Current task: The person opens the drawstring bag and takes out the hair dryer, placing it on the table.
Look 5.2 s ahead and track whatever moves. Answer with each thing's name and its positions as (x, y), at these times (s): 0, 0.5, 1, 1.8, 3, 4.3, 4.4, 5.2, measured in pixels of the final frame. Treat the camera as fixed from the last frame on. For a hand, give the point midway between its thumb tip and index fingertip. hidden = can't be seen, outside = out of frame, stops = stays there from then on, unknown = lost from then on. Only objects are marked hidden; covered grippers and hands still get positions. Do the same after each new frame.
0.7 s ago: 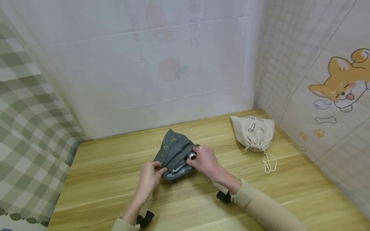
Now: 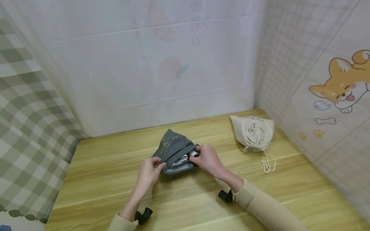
dark gray drawstring bag: (174, 150) (172, 150) (171, 150) (170, 151) (172, 155) (165, 158) (166, 157) (165, 151)
white hair dryer: (182, 160) (180, 160) (178, 165) (182, 160) (170, 172) hidden hidden (174, 161)
left hand: (167, 165) (166, 159) (164, 162) (165, 166) (161, 163) (159, 183) (157, 181) (154, 166)
right hand: (199, 159) (195, 165) (192, 166) (188, 163) (185, 174) (182, 172) (182, 169) (186, 165)

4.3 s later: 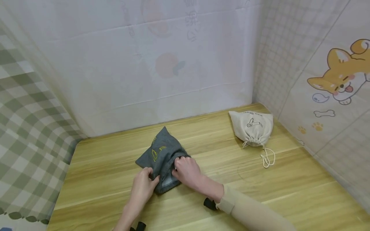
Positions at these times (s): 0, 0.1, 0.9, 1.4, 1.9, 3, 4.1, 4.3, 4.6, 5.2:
white hair dryer: hidden hidden (173, 159) (171, 162) (169, 165) (164, 169) (167, 170) (166, 171) stops
left hand: (158, 181) (156, 179) (153, 164) (153, 160) (154, 161) (153, 161) (156, 154) (159, 153) (156, 151) (153, 148)
right hand: (182, 169) (181, 167) (185, 162) (183, 167) (183, 169) (185, 176) (183, 171) (183, 171) (184, 174) (185, 175)

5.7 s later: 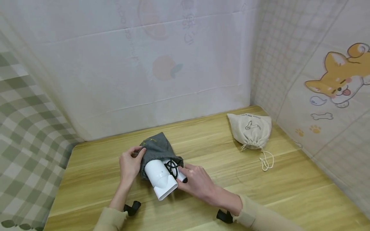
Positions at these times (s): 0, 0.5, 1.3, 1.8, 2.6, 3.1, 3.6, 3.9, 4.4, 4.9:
dark gray drawstring bag: (158, 150) (154, 149) (155, 147) (156, 145) (154, 140) (156, 149) (154, 149) (154, 149) (154, 151) (155, 153)
white hair dryer: (161, 176) (160, 175) (161, 173) (161, 174) (157, 167) (155, 185) (157, 188) (157, 188) (153, 194) (156, 199)
left hand: (146, 149) (140, 160) (138, 155) (139, 152) (138, 143) (140, 147) (136, 144) (138, 145) (144, 158) (145, 163)
right hand: (181, 176) (179, 174) (182, 172) (184, 173) (179, 165) (178, 178) (179, 180) (178, 179) (173, 184) (173, 185)

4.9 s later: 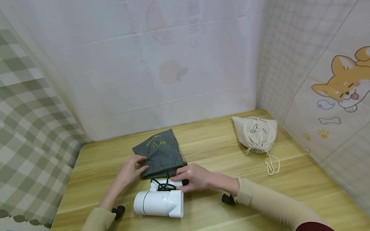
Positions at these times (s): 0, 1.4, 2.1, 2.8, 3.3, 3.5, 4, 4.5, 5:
white hair dryer: (160, 200) (161, 189) (161, 191) (162, 199) stops
left hand: (150, 164) (148, 161) (147, 160) (144, 163) (155, 166) (161, 167) (176, 170) (187, 169) (193, 168)
right hand: (177, 187) (175, 176) (180, 174) (199, 165) (225, 153) (235, 150) (254, 147) (258, 145) (252, 145)

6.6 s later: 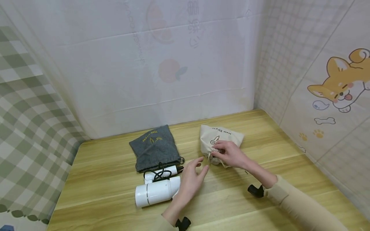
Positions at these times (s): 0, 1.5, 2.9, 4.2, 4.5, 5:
beige drawstring bag: (220, 142) (213, 146) (213, 147) stops
right hand: (215, 153) (208, 160) (212, 163) (218, 157) (219, 155) (221, 151)

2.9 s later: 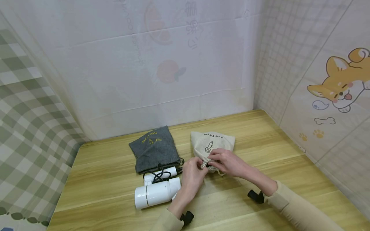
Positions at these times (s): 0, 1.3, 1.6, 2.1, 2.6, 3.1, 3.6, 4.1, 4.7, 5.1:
right hand: (212, 164) (217, 158) (219, 156) (221, 152) (225, 147) (230, 143) (228, 137) (231, 134) (231, 127) (226, 124)

